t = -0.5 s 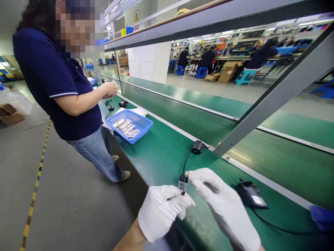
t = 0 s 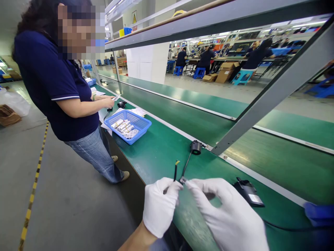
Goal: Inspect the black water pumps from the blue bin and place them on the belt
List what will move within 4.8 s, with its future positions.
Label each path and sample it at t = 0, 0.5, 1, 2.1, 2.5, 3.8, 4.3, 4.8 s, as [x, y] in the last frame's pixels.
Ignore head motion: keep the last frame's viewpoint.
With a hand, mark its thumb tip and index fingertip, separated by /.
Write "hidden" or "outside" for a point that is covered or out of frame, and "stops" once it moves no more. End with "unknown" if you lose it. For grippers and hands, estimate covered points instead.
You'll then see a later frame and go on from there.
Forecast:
black water pump with cable: [196, 147] [196, 147] [196, 147] [196, 147] [196, 148] [195, 145] [178, 155] [205, 196]
left hand: [176, 182]/[179, 197] [183, 189]/[182, 210] [192, 194]/[186, 215] [186, 195]/[189, 194] [186, 195]/[190, 197] [113, 183]/[97, 175] [174, 150]/[186, 150] [225, 221]/[192, 166]
right hand: [189, 184]/[194, 193] [187, 181]/[192, 192] [183, 179]/[188, 169] [193, 192]/[199, 201] [192, 193]/[200, 204] [191, 148]/[199, 156] [174, 165]/[182, 150] [269, 213]/[230, 211]

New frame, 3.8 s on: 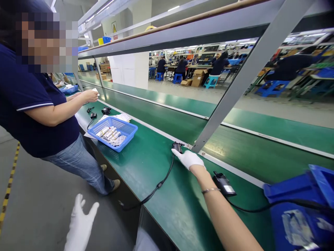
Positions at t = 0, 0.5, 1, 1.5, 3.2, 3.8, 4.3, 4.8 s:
black water pump with cable: [177, 148] [161, 161] [187, 204] [190, 233] [175, 120] [175, 114] [165, 110] [155, 107]
left hand: [98, 199]/[80, 193] [156, 156]/[167, 154] [201, 224]/[171, 171] [180, 218]/[157, 177] unknown
right hand: [174, 151]/[182, 158] [158, 171]/[165, 154] [235, 207]/[208, 210] outside/[194, 239] [168, 119]/[171, 116] unknown

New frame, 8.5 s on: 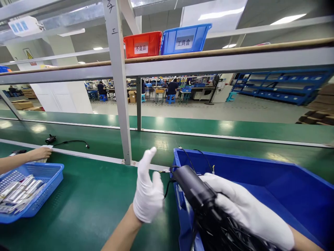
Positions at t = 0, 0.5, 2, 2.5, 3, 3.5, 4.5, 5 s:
black water pump with cable: [194, 188] [161, 89] [134, 139] [127, 138] [101, 134] stops
black water pump with cable: hidden hidden [243, 199] [249, 205] hidden hidden [188, 157] [195, 168]
left hand: [161, 175]/[154, 154] [177, 89]/[164, 87] [141, 135]/[135, 133] [169, 119]/[169, 117] unknown
right hand: [209, 195]/[199, 196] [218, 138]/[219, 141] [254, 165]/[254, 164] [227, 194]/[234, 201] unknown

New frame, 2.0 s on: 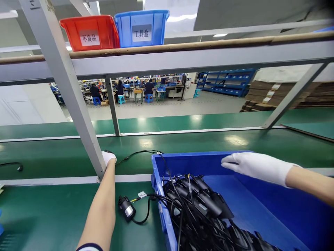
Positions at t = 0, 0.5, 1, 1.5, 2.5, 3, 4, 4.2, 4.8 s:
black water pump with cable: [109, 153] [91, 161] outside stops
black water pump with cable: [222, 206] [228, 211] hidden hidden [153, 201] [164, 220] [181, 219] [180, 219] [184, 219]
left hand: [116, 147]/[110, 146] [141, 127]/[141, 125] unknown
right hand: [225, 167]/[225, 165] [207, 200]/[214, 204] unknown

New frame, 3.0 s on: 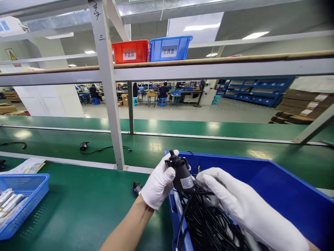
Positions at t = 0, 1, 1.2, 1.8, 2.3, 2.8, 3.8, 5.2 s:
black water pump with cable: [181, 173] [191, 181] [191, 181] [194, 180] [210, 160] [165, 69] [153, 111] [143, 144]
left hand: [174, 168]/[179, 153] [201, 192]/[166, 159] [202, 192]/[166, 159] [192, 189]/[178, 159] [222, 180]/[197, 141] [180, 60]/[165, 63] [155, 104]/[152, 110] [210, 147]/[207, 146]
right hand: [203, 176]/[200, 185] [211, 173]/[205, 200] [211, 173]/[205, 200] [205, 189]/[198, 189] [218, 149]/[210, 162] [221, 126]/[229, 133] [214, 102]/[216, 110] unknown

